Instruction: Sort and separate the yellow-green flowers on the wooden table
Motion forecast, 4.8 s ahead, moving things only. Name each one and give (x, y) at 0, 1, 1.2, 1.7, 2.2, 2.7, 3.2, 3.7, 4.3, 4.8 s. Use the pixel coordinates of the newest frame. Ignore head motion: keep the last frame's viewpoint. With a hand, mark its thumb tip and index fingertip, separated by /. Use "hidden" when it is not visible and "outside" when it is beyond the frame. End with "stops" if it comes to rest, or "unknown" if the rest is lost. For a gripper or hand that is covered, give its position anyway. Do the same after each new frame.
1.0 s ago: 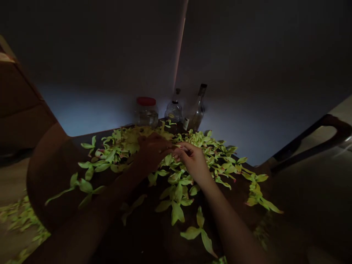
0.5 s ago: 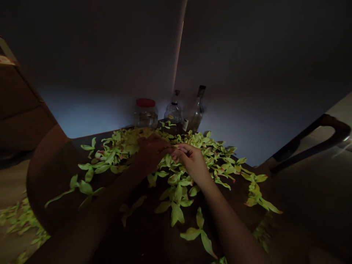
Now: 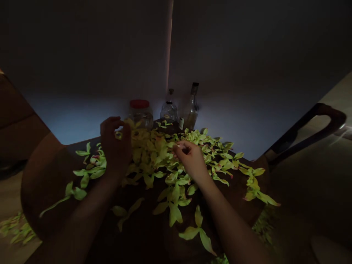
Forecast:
yellow-green flower: hidden (175, 150) (176, 153) (174, 148) (175, 140) (171, 135) (172, 122) (170, 123) (168, 133) (166, 136)
left hand: (129, 125)/(129, 125) (167, 149)/(170, 144) (172, 155)/(171, 154) (167, 155)/(169, 155) (167, 151)/(170, 148) (162, 142)/(165, 142) (170, 124)/(169, 121) (166, 124)/(166, 126) (164, 135)/(164, 134) (162, 137)/(164, 140)
right hand: (172, 145)/(173, 148) (183, 151)/(179, 152) (184, 153)/(177, 153) (177, 150)/(176, 148) (179, 149)/(176, 144) (178, 148)/(173, 141) (172, 121)/(171, 118) (168, 121)/(169, 125) (165, 133)/(167, 138) (166, 137)/(164, 144)

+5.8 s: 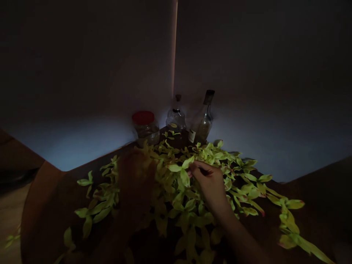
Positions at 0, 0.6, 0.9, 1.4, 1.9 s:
left hand: (152, 161)/(149, 162) (175, 173)/(175, 178) (172, 172)/(174, 179) (149, 160)/(148, 159) (174, 172)/(175, 179)
right hand: (190, 165)/(188, 172) (178, 175)/(178, 179) (178, 175)/(177, 179) (186, 167)/(184, 172) (178, 174)/(175, 178)

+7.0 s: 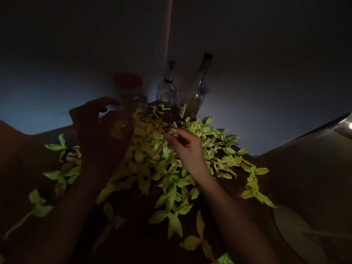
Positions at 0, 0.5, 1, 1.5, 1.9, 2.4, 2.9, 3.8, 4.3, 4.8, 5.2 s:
yellow-green flower: (162, 135) (164, 137) (164, 135) (164, 137) (161, 138) (159, 139) (160, 138) (161, 138) (165, 147) (162, 137) (161, 136)
left hand: (134, 120)/(131, 118) (162, 138)/(158, 146) (160, 139)/(160, 140) (138, 123)/(132, 118) (160, 139)/(158, 143) (156, 139)/(156, 142) (155, 136)/(157, 136) (161, 136)/(156, 138) (135, 121)/(134, 128) (162, 137)/(161, 138) (157, 137)/(155, 133)
right hand: (167, 137)/(166, 136) (161, 141)/(163, 153) (161, 139)/(161, 147) (168, 133)/(168, 140) (158, 141)/(161, 152) (155, 143)/(158, 153) (156, 142)/(160, 151) (160, 137)/(158, 145) (167, 133)/(170, 145) (159, 140)/(160, 140) (160, 140)/(162, 141)

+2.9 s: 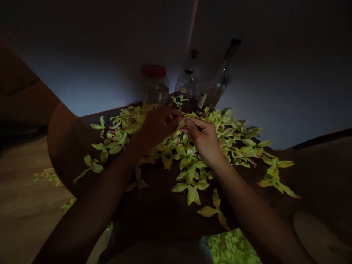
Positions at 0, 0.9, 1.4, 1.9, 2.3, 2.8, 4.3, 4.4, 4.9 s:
yellow-green flower: (185, 120) (187, 118) (189, 128) (187, 118) (187, 117) (192, 122) hidden hidden hidden
left hand: (181, 118)/(181, 119) (187, 116)/(182, 120) (165, 103)/(164, 109) (188, 118)/(186, 120) (184, 118)/(181, 115) (159, 99)/(161, 99) (176, 110)/(176, 112) (168, 103)/(168, 106) (168, 99)/(164, 105)
right hand: (184, 120)/(185, 131) (188, 117)/(183, 125) (193, 114)/(193, 127) (186, 119)/(185, 121) (188, 119)/(187, 122) (194, 113)/(192, 120) (186, 120)/(188, 117) (189, 118)/(188, 116) (195, 114)/(193, 115)

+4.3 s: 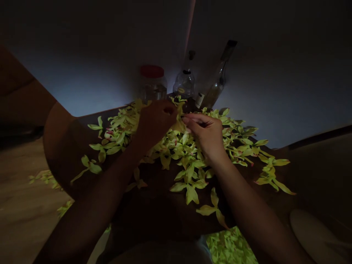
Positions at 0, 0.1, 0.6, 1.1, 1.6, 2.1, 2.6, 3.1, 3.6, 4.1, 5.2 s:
left hand: (174, 110)/(174, 112) (166, 102)/(166, 106) (165, 99)/(162, 105) (191, 119)/(183, 120) (185, 115)/(184, 120) (170, 105)/(169, 109) (174, 115)/(173, 115) (187, 121)/(181, 114) (195, 127)/(189, 118) (185, 117)/(181, 119) (167, 123)/(171, 121)
right hand: (184, 119)/(185, 117) (186, 117)/(186, 116) (193, 113)/(190, 114) (187, 118)/(188, 123) (184, 120)/(189, 125) (181, 126)/(177, 126) (185, 130)/(180, 123) (193, 118)/(189, 107) (191, 120)/(184, 108) (184, 123)/(180, 111) (198, 123)/(191, 118)

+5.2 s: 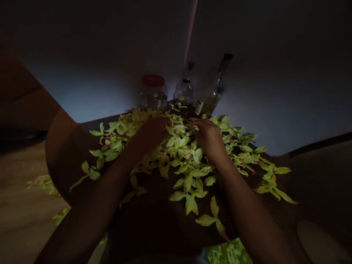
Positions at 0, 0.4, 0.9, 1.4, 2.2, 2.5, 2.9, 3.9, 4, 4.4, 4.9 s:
yellow-green flower with reddish tip: hidden hidden hidden hidden (196, 119) (187, 122) (182, 125) (182, 125) (182, 124) (183, 127) (189, 120)
left hand: (167, 130)/(171, 128) (168, 136)/(166, 130) (164, 142)/(172, 142) (170, 117)/(167, 119) (189, 129)/(184, 126) (186, 133)/(179, 126) (182, 128)/(180, 129) (184, 132)/(177, 130) (184, 131)/(178, 128) (183, 127)/(181, 127) unknown
right hand: (198, 130)/(191, 125) (183, 139)/(175, 133) (181, 142)/(177, 142) (194, 122)/(199, 128) (193, 120)/(193, 120) (186, 125)/(188, 115) (181, 129)/(183, 121) (183, 126)/(182, 125) (183, 126)/(183, 125) (180, 129)/(185, 131) (197, 118)/(197, 119)

